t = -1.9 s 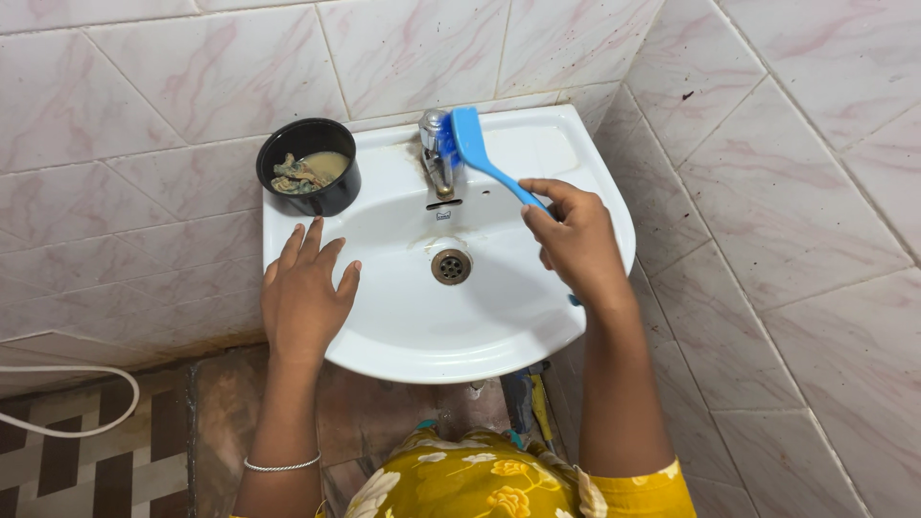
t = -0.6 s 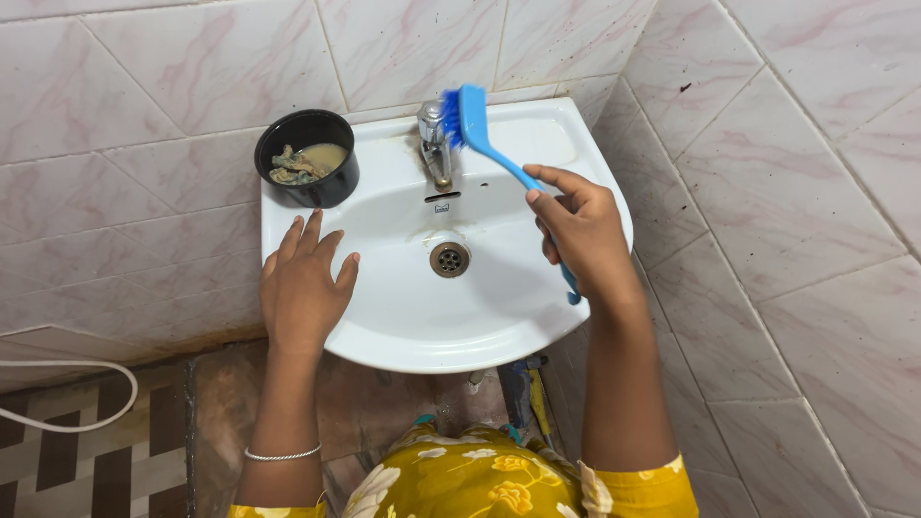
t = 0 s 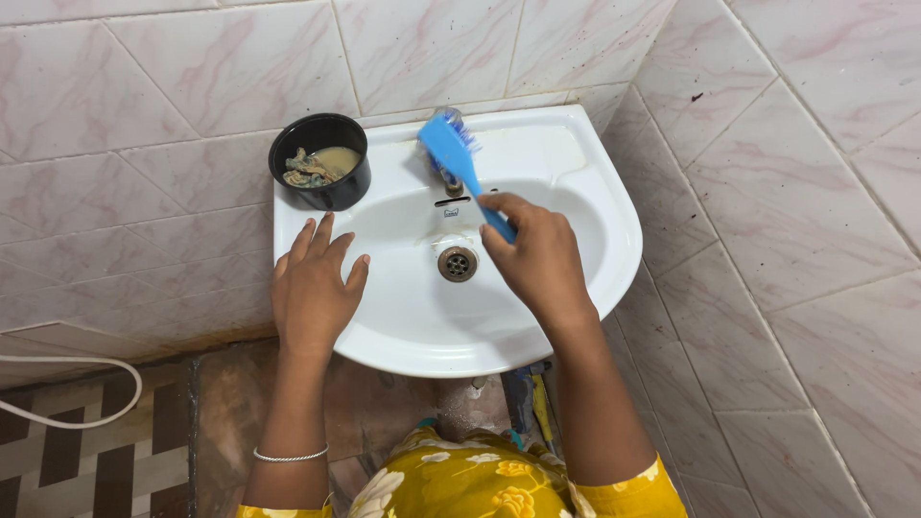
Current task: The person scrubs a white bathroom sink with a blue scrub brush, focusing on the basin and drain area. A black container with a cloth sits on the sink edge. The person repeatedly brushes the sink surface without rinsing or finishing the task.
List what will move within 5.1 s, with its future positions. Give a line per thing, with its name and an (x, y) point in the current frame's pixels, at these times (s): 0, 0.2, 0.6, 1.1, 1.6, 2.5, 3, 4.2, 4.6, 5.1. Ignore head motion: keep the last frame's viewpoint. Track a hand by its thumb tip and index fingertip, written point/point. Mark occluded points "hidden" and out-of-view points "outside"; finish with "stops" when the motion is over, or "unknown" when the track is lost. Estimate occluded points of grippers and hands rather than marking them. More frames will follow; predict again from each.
blue scrub brush: (475, 189) (475, 194) (476, 188) (479, 184) (521, 212) (525, 194) (532, 191) (520, 204) stops
right hand: (484, 229)/(484, 198) (492, 230)/(490, 203) (488, 228)/(488, 201) (484, 219)/(485, 193) (533, 225)/(527, 202) (528, 211)/(529, 188) (523, 211)/(528, 186) (521, 220)/(544, 181) (522, 225)/(521, 192) (517, 223)/(516, 189)

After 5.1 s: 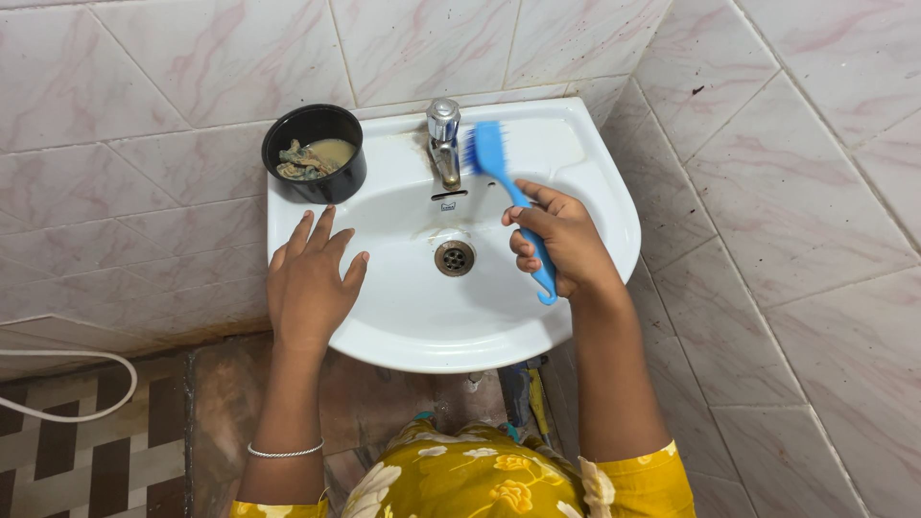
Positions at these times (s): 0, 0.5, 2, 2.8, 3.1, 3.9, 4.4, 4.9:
blue scrub brush: (518, 197) (521, 190) (523, 183) (520, 196) (534, 192) (543, 205) (542, 198) (543, 192)
right hand: (516, 216)/(515, 182) (522, 208)/(522, 177) (521, 197)/(528, 174) (524, 211)/(527, 184) (525, 213)/(529, 184) (540, 222)/(537, 199) (533, 217)/(539, 188) (534, 210)/(540, 183)

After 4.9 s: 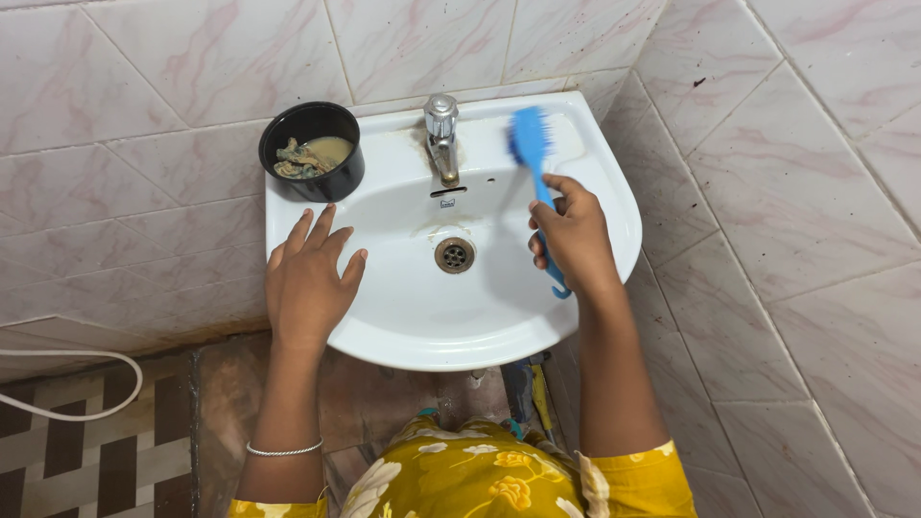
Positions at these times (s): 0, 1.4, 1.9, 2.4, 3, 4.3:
blue scrub brush: (541, 189) (528, 208) (560, 190) (528, 190) (548, 179) (563, 185)
right hand: (531, 206)/(538, 179) (537, 222)/(534, 201) (549, 206)/(555, 181) (535, 205)/(534, 184) (537, 195)/(542, 173) (562, 203)/(559, 183)

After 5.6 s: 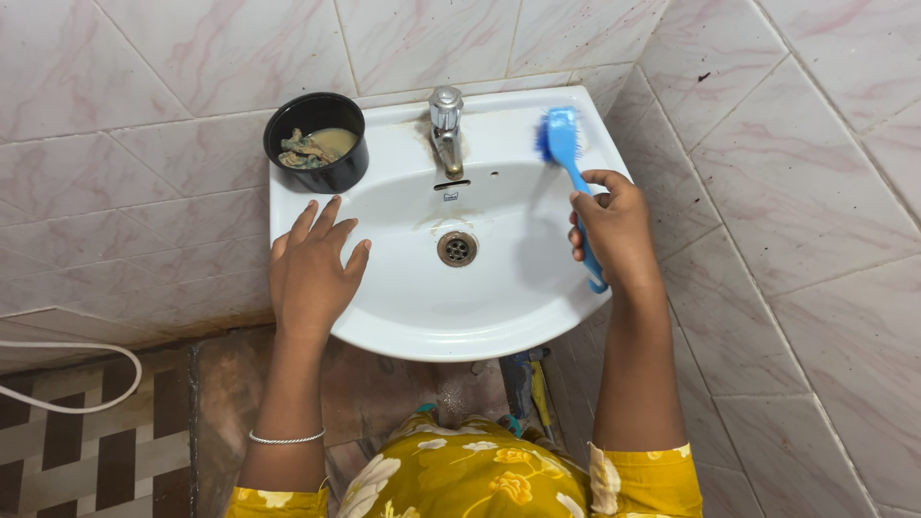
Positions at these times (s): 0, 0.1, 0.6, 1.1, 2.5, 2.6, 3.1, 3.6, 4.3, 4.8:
blue scrub brush: (578, 183) (568, 187) (580, 188) (578, 182) (556, 154) (554, 155) (562, 151) (515, 159) (512, 170) (526, 163)
right hand: (569, 198)/(572, 180) (572, 202)/(572, 185) (584, 199)/(586, 181) (581, 192)/(585, 176) (543, 165)/(551, 146) (544, 167)/(552, 148) (557, 167)/(562, 147) (513, 174)/(515, 155) (513, 186)/(514, 167) (528, 171)/(527, 156)

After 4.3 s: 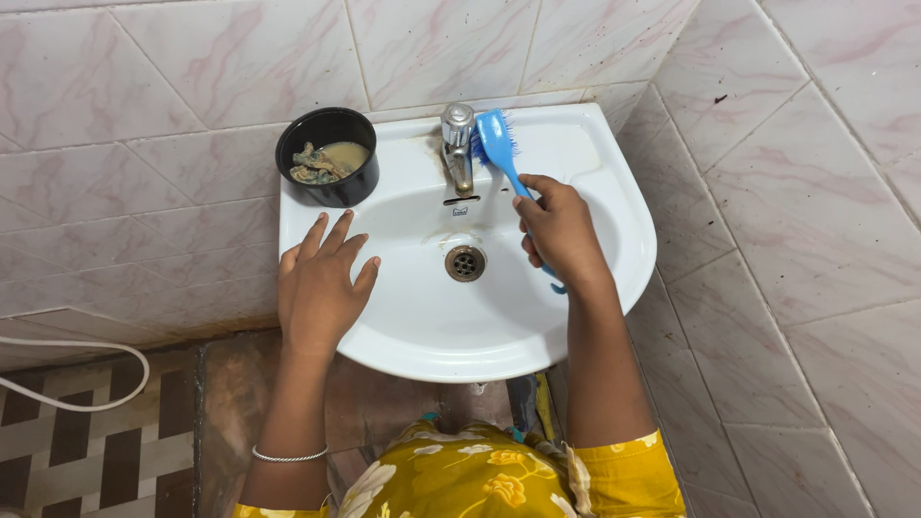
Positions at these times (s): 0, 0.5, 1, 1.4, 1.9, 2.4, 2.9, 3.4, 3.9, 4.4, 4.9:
blue scrub brush: (520, 187) (534, 180) (569, 179) (582, 187) (578, 197) (594, 200) (589, 204) (596, 206) (589, 210) (573, 218) (556, 223)
right hand: (521, 203)/(521, 183) (536, 189)/(535, 173) (560, 190)/(567, 170) (572, 198)/(580, 177) (569, 209)/(575, 186) (583, 211)/(591, 187) (580, 216)/(585, 195) (585, 219)/(592, 198) (580, 223)/(584, 203) (572, 232)/(574, 214) (568, 233)/(565, 219)

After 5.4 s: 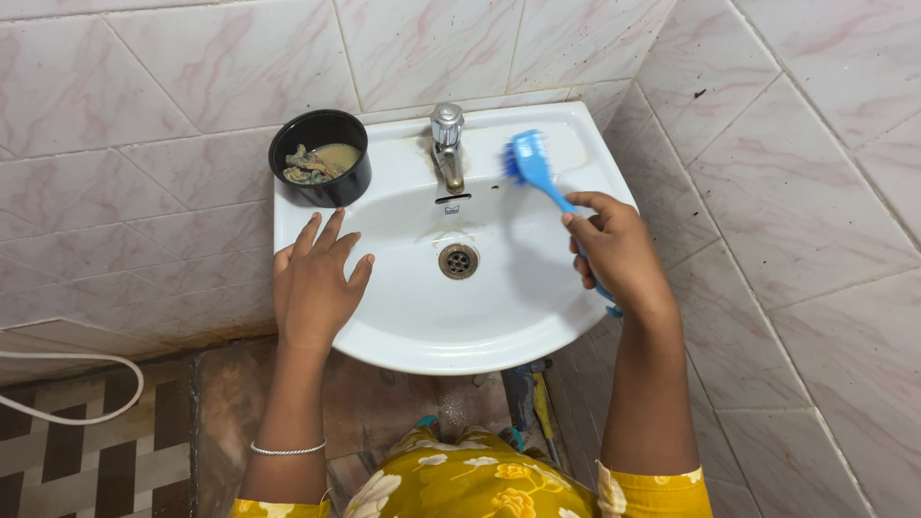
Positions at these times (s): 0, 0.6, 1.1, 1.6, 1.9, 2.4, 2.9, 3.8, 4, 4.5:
blue scrub brush: (564, 206) (541, 254) (500, 251) (476, 270) (467, 276) (487, 277) (458, 285) (443, 285) (475, 275) (434, 284)
left hand: (367, 258)/(355, 239) (368, 258)/(355, 240) (370, 257)/(357, 238) (369, 257)/(357, 238) (370, 258)/(358, 239) (369, 257)/(356, 238) (368, 256)/(354, 237) (362, 243)/(354, 236) (361, 243)/(355, 238) (358, 236)/(357, 235)
right hand: (562, 220)/(560, 205) (541, 268)/(548, 256) (506, 268)/(504, 252) (496, 280)/(495, 266) (492, 283)/(491, 271) (503, 289)/(501, 273) (494, 291)/(489, 279) (482, 297)/(476, 279) (482, 292)/(478, 274) (476, 295)/(467, 281)

